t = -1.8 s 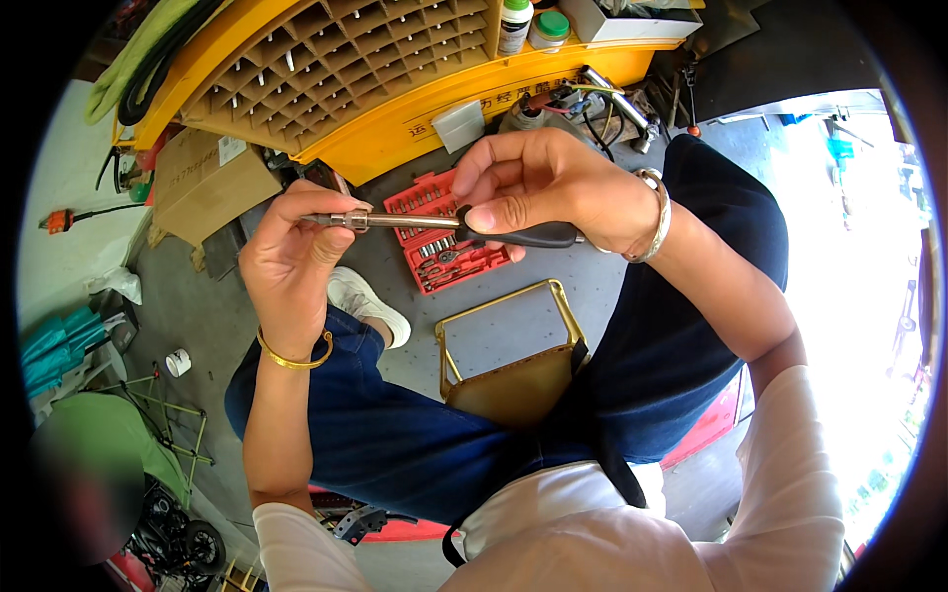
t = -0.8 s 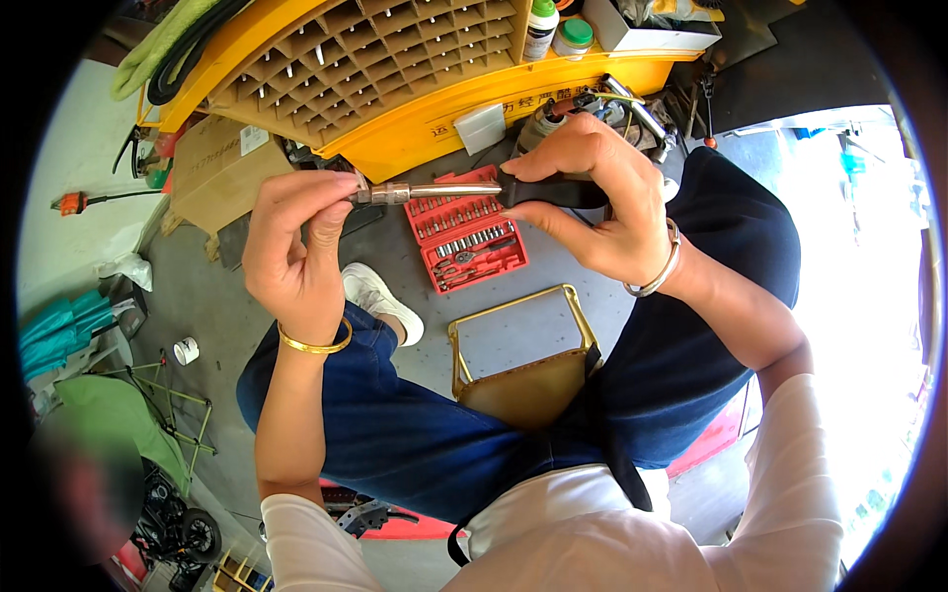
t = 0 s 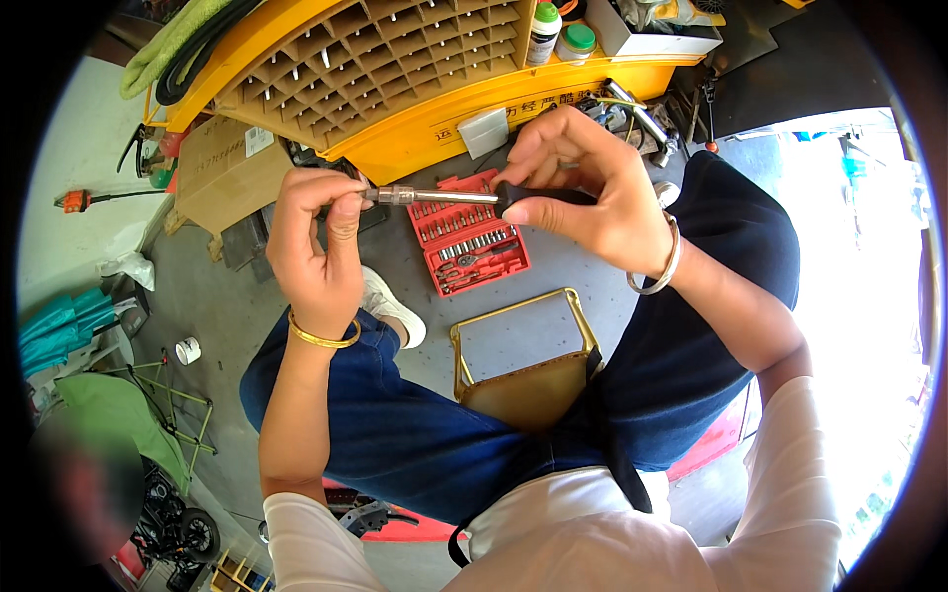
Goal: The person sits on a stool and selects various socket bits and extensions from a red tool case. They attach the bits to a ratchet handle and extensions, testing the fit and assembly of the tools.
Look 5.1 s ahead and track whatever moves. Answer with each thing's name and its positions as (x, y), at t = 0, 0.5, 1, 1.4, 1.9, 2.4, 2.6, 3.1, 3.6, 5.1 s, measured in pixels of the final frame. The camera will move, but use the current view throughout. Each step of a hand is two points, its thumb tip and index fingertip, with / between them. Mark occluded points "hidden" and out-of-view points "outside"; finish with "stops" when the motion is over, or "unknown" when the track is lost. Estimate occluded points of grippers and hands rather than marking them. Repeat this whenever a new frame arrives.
black-handled socket driver: (507, 197) (499, 228) (492, 234) (484, 330) (495, 261) (491, 241) (493, 241) (489, 218) (489, 218) (515, 228)
chrome bit socket: (390, 195) (394, 174) (420, 185) (308, 161) (362, 169) (421, 204) (420, 208) (381, 205) (374, 209) (353, 204)
left hand: (351, 195)/(351, 180) (382, 192)/(420, 169) (394, 170)/(429, 178) (305, 166)/(323, 164) (339, 165)/(382, 142) (395, 208)/(425, 161) (393, 213)/(426, 161) (363, 205)/(385, 187) (357, 206)/(386, 170) (326, 200)/(356, 190)
right hand: (518, 213)/(521, 162) (509, 209)/(487, 226) (497, 211)/(469, 255) (487, 307)/(487, 351) (508, 254)/(481, 280) (502, 257)/(459, 238) (503, 263)/(461, 237) (504, 231)/(468, 211) (507, 229)/(466, 210) (517, 250)/(513, 205)

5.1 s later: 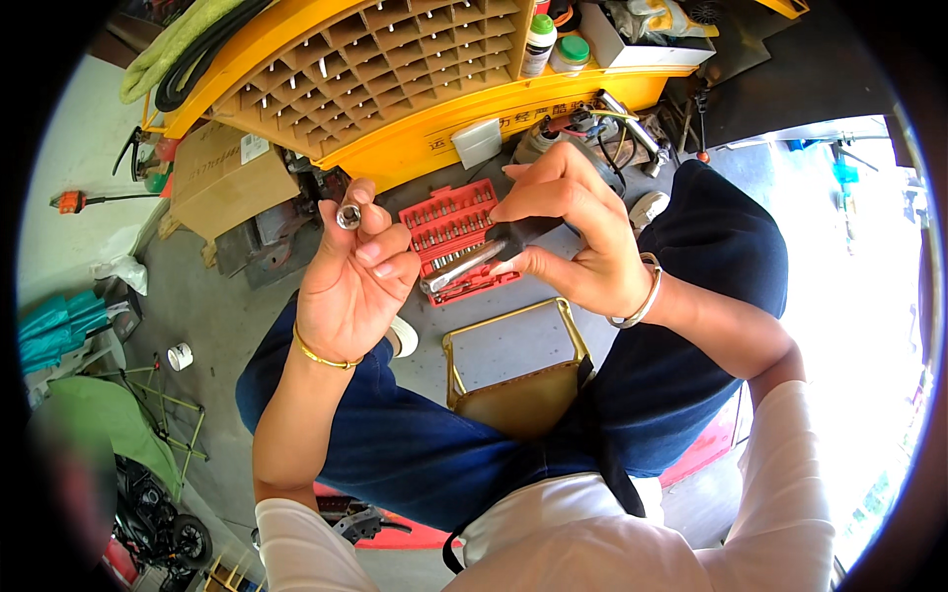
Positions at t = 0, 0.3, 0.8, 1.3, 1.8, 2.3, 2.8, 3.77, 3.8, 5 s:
black-handled socket driver: (507, 241) (510, 227) (527, 222) (527, 218) (532, 205) (546, 240) (572, 270) (590, 271) stops
chrome bit socket: (348, 216) (381, 251) (394, 258) (402, 238) (391, 226) (441, 235) hidden hidden hidden hidden
left hand: (322, 212)/(351, 202) (329, 239)/(371, 222) (342, 246)/(380, 234) (361, 233)/(389, 216) (369, 222)/(381, 213) (443, 229)/(443, 228) (454, 216)/(448, 215) (459, 208)/(450, 203) stops
right hand: (508, 263)/(505, 219) (502, 255)/(511, 205) (510, 259)/(524, 192) (509, 247)/(514, 190) (525, 227)/(518, 192) (552, 227)/(534, 241) (582, 256)/(561, 282) (601, 259)/(577, 276) stops

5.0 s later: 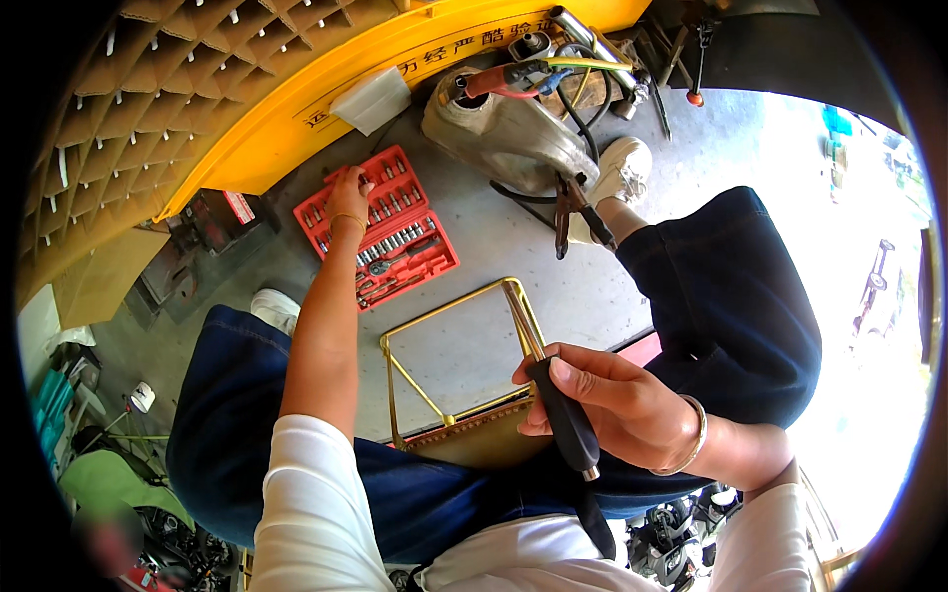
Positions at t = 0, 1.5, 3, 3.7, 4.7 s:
black-handled socket driver: (542, 373) (513, 397) (505, 394) (505, 404) (465, 402)
left hand: (366, 185)/(360, 173) (385, 195)/(380, 203) (390, 216)/(380, 214) (385, 220)/(379, 213) (296, 386)/(297, 360)
right hand: (560, 362)/(519, 377) (529, 383)/(495, 402) (522, 382)/(489, 403) (519, 390)/(489, 410) (474, 399)/(442, 393)

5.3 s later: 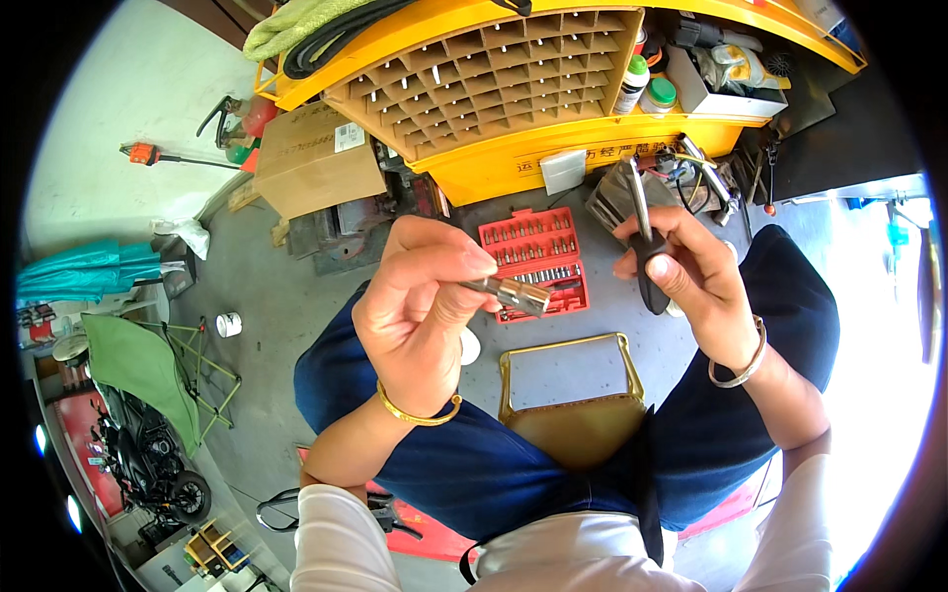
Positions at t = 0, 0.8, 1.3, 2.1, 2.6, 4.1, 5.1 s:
black-handled socket driver: (647, 246) (644, 277) (643, 301) (642, 275) (639, 271) (606, 269) (606, 269)
chrome hex bit socket: (514, 295) (500, 256) (514, 257) (516, 227) (521, 227) (514, 221) (509, 217)
left hand: (476, 290)/(473, 263) (485, 258)/(495, 238) (487, 250)/(513, 240) (485, 224)/(497, 211) (501, 221)/(502, 208) (488, 208)/(491, 198) (480, 203)/(492, 207)
right hand: (651, 259)/(628, 224) (635, 318)/(643, 261) (632, 335)/(645, 273) (642, 299)/(647, 251) (643, 296)/(648, 254) (622, 267)/(599, 269) (618, 260)/(598, 269)

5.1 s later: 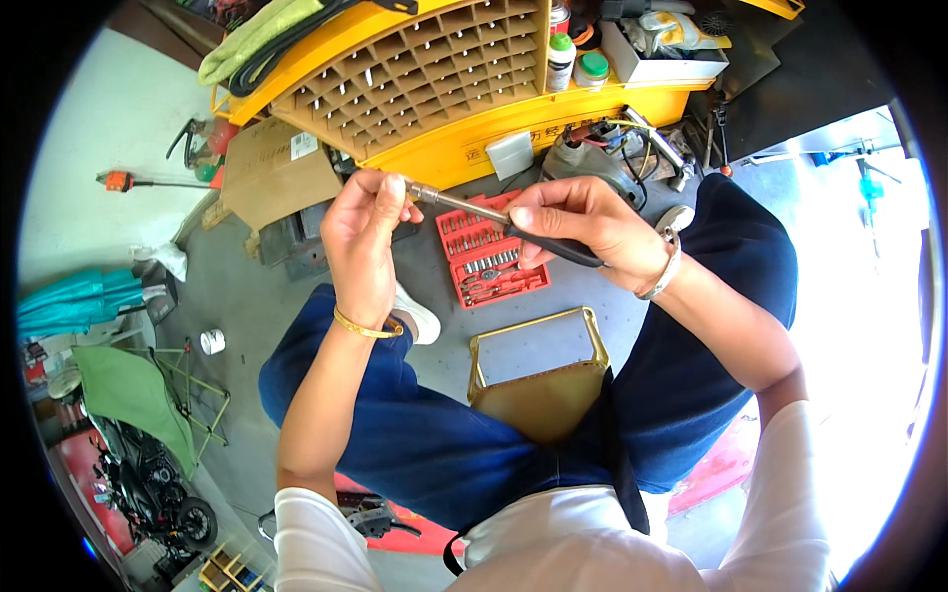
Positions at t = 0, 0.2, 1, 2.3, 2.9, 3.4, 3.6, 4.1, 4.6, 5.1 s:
black-handled socket driver: (514, 226) (502, 226) (536, 216) (494, 270) (494, 245) (493, 234) (495, 218) (510, 187) (516, 200) (508, 203)
chrome hex bit socket: (421, 192) (412, 200) (466, 256) (495, 180) (473, 142) (449, 139) (437, 141) (490, 152) (491, 136) (490, 118)
left hand: (392, 183)/(406, 186) (382, 192)/(395, 191) (475, 296)/(453, 265) (407, 156)/(444, 170) (482, 201)/(493, 202) (475, 183)/(472, 197) (467, 168)/(466, 192) (492, 209)/(483, 160) (511, 231)/(508, 168) (533, 303)/(510, 184)
right hand: (521, 216)/(509, 228) (510, 232)/(499, 228) (531, 237)/(537, 198) (499, 282)/(479, 269) (510, 250)/(475, 262) (516, 226)/(466, 253) (519, 203)/(460, 242) (535, 173)/(490, 181) (534, 182)/(499, 195) (524, 185)/(487, 212)

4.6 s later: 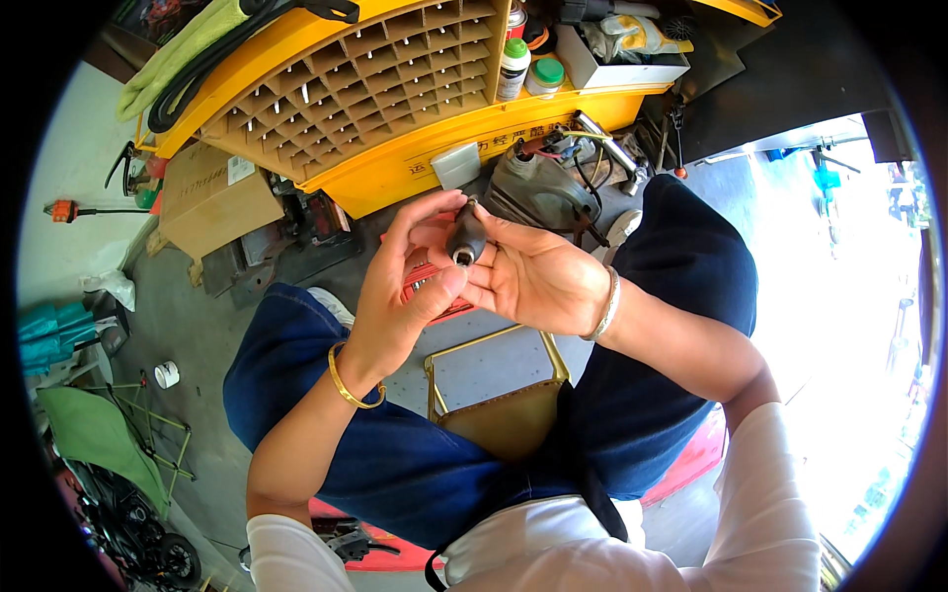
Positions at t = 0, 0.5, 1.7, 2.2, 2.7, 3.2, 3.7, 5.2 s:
black-handled socket driver: (468, 234) (462, 243) (471, 270) (483, 298) (477, 300) (491, 311) (457, 355) (339, 315)
chrome hex bit socket: (439, 163) (440, 143) hidden hidden hidden (494, 196) (445, 275) (372, 326)
left hand: (465, 275)/(459, 197) (493, 351)/(464, 225) (498, 394)/(464, 238) (493, 313)/(492, 271) (491, 315)/(492, 273) (491, 337)/(510, 328) (459, 378)/(468, 379) (319, 303)/(341, 308)
right hand: (488, 209)/(449, 226) (479, 222)/(437, 252) (477, 219)/(459, 234) (468, 251)/(457, 271) (472, 240)/(463, 260) (495, 239)/(505, 252) (483, 231)/(477, 258) (455, 221)/(465, 221)

